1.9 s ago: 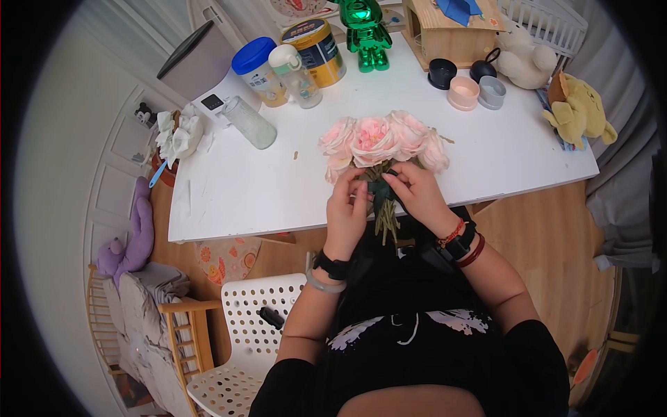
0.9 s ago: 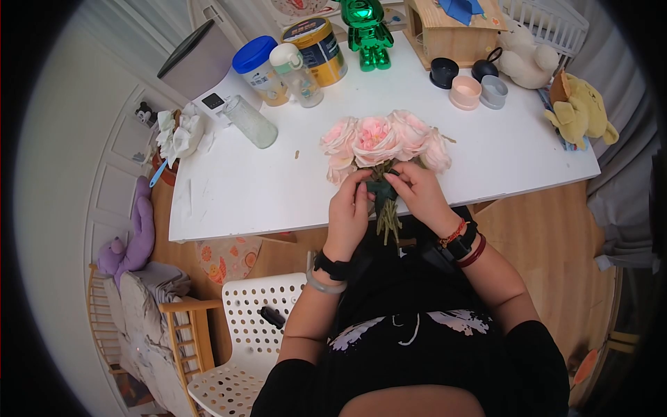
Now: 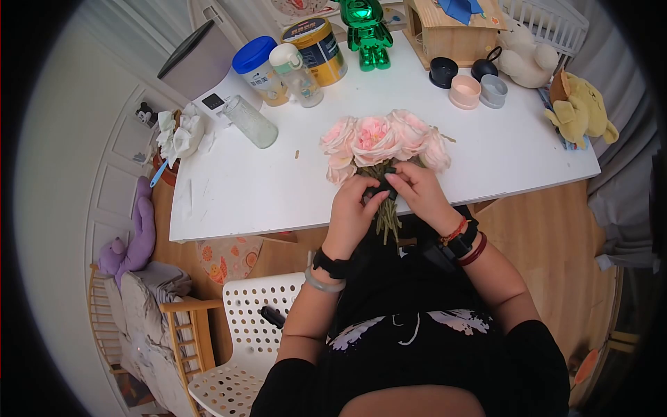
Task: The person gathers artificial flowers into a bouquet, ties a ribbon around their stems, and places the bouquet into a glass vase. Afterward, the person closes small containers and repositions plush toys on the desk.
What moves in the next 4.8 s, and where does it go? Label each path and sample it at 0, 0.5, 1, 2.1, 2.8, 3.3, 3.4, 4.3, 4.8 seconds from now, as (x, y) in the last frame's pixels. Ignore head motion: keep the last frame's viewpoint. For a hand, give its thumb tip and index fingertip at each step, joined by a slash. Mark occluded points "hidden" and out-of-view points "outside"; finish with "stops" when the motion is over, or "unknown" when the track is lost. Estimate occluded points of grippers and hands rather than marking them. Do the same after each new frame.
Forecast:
right hand: (390, 176)/(392, 175) (389, 177)/(393, 174) (387, 179)/(391, 169) (389, 177)/(397, 170) (393, 200)/(388, 179) (394, 199)/(389, 180) stops

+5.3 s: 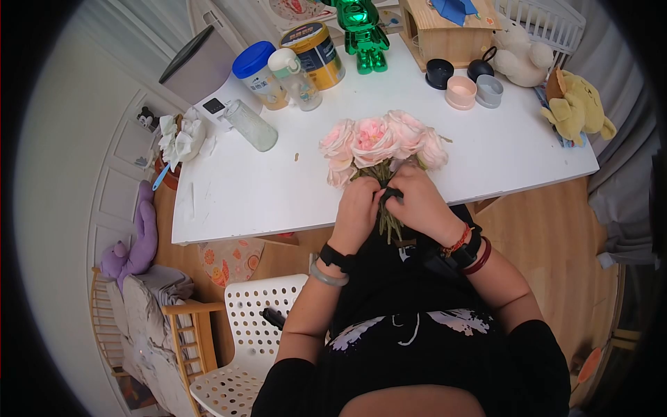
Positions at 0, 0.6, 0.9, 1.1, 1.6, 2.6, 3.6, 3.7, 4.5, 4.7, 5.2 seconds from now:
left hand: (382, 193)/(378, 187) (375, 186)/(369, 184) (373, 183)/(366, 184) (375, 182)/(368, 184) (375, 187)/(368, 187) (362, 183)/(356, 185) (364, 185)/(360, 186) (363, 185)/(359, 187) (342, 186)/(340, 187) (348, 185)/(345, 186) (350, 192)/(345, 191)
right hand: (393, 196)/(392, 188) (392, 201)/(391, 183) (397, 200)/(403, 191) (392, 202)/(394, 208) (394, 197)/(395, 201) (407, 209)/(413, 215) (390, 215)/(403, 216) (389, 212)/(401, 214) (417, 207)/(426, 206) stops

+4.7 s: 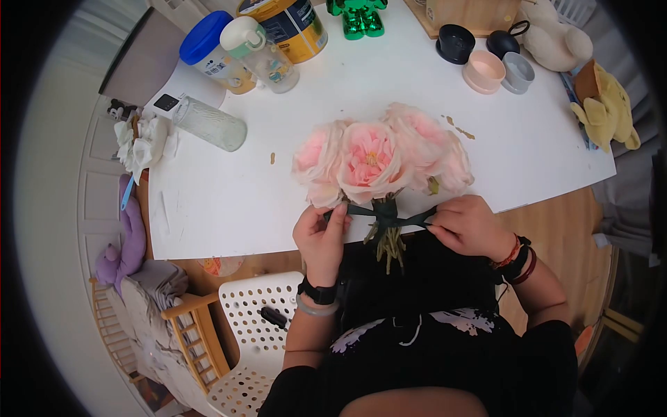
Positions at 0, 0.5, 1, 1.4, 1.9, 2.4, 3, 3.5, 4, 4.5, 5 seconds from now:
pink artificial flower bouquet: (379, 172) (381, 170) (383, 176) (384, 178) (384, 176) (385, 176) (385, 176) (384, 175) (383, 174) (386, 170) (396, 164)
dark green ribbon: (386, 213) (385, 214) (388, 220) (389, 221) (389, 218) (388, 219) (389, 220) (388, 217) (387, 216) (390, 215) (402, 203)
left hand: (343, 206)/(339, 205) (346, 214)/(339, 211) (379, 241)/(368, 232) (392, 234)/(377, 227) (395, 232)/(377, 234) (381, 236)/(372, 231) (365, 276)/(358, 258) (401, 238)/(374, 224) (398, 236)/(372, 214) (391, 241)/(364, 219) (399, 242)/(389, 211)
right hand: (436, 228)/(444, 227) (434, 234)/(444, 229) (426, 234)/(434, 224) (415, 253)/(417, 245) (409, 235)/(411, 226) (411, 230)/(411, 221) (411, 232)/(411, 225) (404, 231)/(410, 223) (407, 224)/(410, 216) (410, 216)/(413, 207) (400, 221)/(403, 195)

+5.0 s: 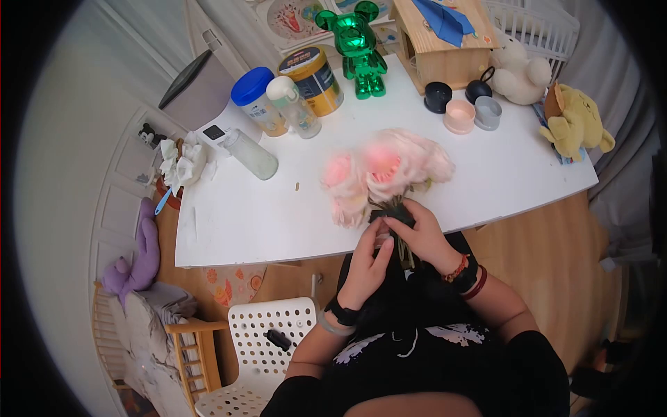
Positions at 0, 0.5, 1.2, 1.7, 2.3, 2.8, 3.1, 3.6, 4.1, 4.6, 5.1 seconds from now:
pink artificial flower bouquet: (386, 183) (412, 252) (466, 150) (460, 161) (443, 171) (448, 168) (431, 181) (425, 183) (436, 176) (430, 182) (422, 188)
dark green ribbon: (391, 213) (412, 210) (446, 204) (429, 208) (414, 216) (420, 215) (409, 231) (408, 231) (413, 226) (409, 236) (400, 244)
left hand: (389, 241)/(382, 220) (400, 258)/(397, 231) (407, 260)/(416, 247) (411, 243)/(399, 218) (404, 230)/(393, 220) (376, 263)/(370, 256) (405, 259)/(399, 243) (411, 255)/(411, 242) (404, 266)/(396, 254) (391, 244)/(380, 236) (411, 252)/(395, 232)
right hand: (389, 225)/(392, 207) (420, 261)/(414, 237) (457, 181)/(457, 156) (437, 185)/(436, 158) (424, 198)/(423, 175) (428, 197)/(432, 167) (418, 210)/(423, 172) (416, 208)/(418, 174) (417, 206)/(421, 173) (413, 213)/(427, 168) (416, 215)/(420, 179)

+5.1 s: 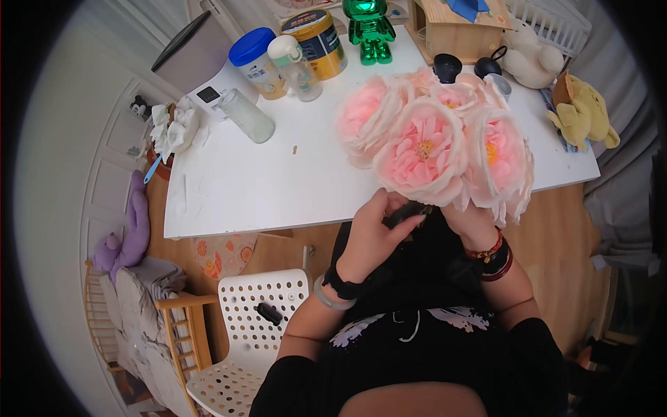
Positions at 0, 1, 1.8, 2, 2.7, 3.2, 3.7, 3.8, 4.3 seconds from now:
pink artificial flower bouquet: (436, 153) (420, 171) (459, 186) (485, 151) (495, 156) (507, 153) (536, 129) (534, 122) (549, 43)
dark green ribbon: (409, 212) hidden hidden (450, 188) (466, 198) (475, 193) (506, 175) (505, 169) (517, 87)
clear glass vase: (248, 116) (248, 116) (248, 116) (248, 116) (246, 117) (368, 152) (413, 155) stops
left hand: (419, 221)/(403, 198) (386, 207)/(377, 184) (340, 200)/(336, 189) (262, 142)/(249, 134) (258, 106)/(237, 112) (390, 166)/(364, 134) (435, 174)/(413, 140) stops
right hand: (428, 181)/(434, 144) (429, 203)/(427, 162) (480, 251)/(483, 227) (463, 181)/(460, 160) (473, 177)/(469, 163) (480, 168)/(480, 144) (510, 136)/(506, 142) (512, 130)/(507, 140) (524, 42)/(514, 51)

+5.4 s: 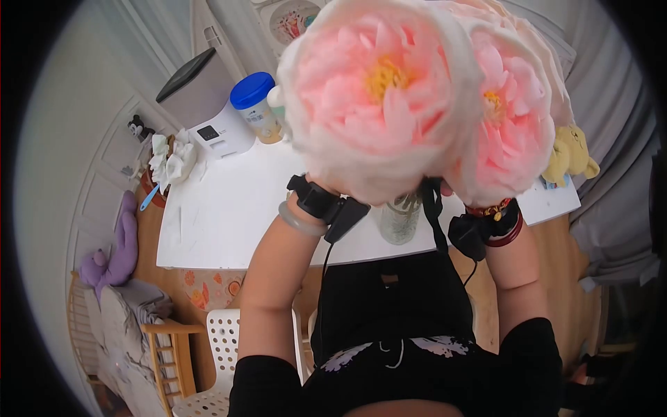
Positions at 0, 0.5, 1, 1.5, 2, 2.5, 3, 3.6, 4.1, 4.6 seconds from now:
pink artificial flower bouquet: (427, 104) (400, 127) (402, 105) (399, 114) (403, 125) (410, 133) (418, 139) (421, 133) (430, 137) (438, 140)
dark green ribbon: (432, 203) (425, 202) (419, 200) (417, 207) (413, 220) (413, 225) (413, 229) (414, 215) (411, 212) (408, 208)
left hand: (406, 205)/(436, 150) (404, 178)/(414, 109) (405, 189)/(402, 120) (403, 195)/(402, 127) (390, 178)/(386, 131) (394, 190)/(399, 150) (402, 204)/(410, 168) (399, 200)/(403, 168) (405, 214)/(395, 176) (399, 211)/(389, 175)

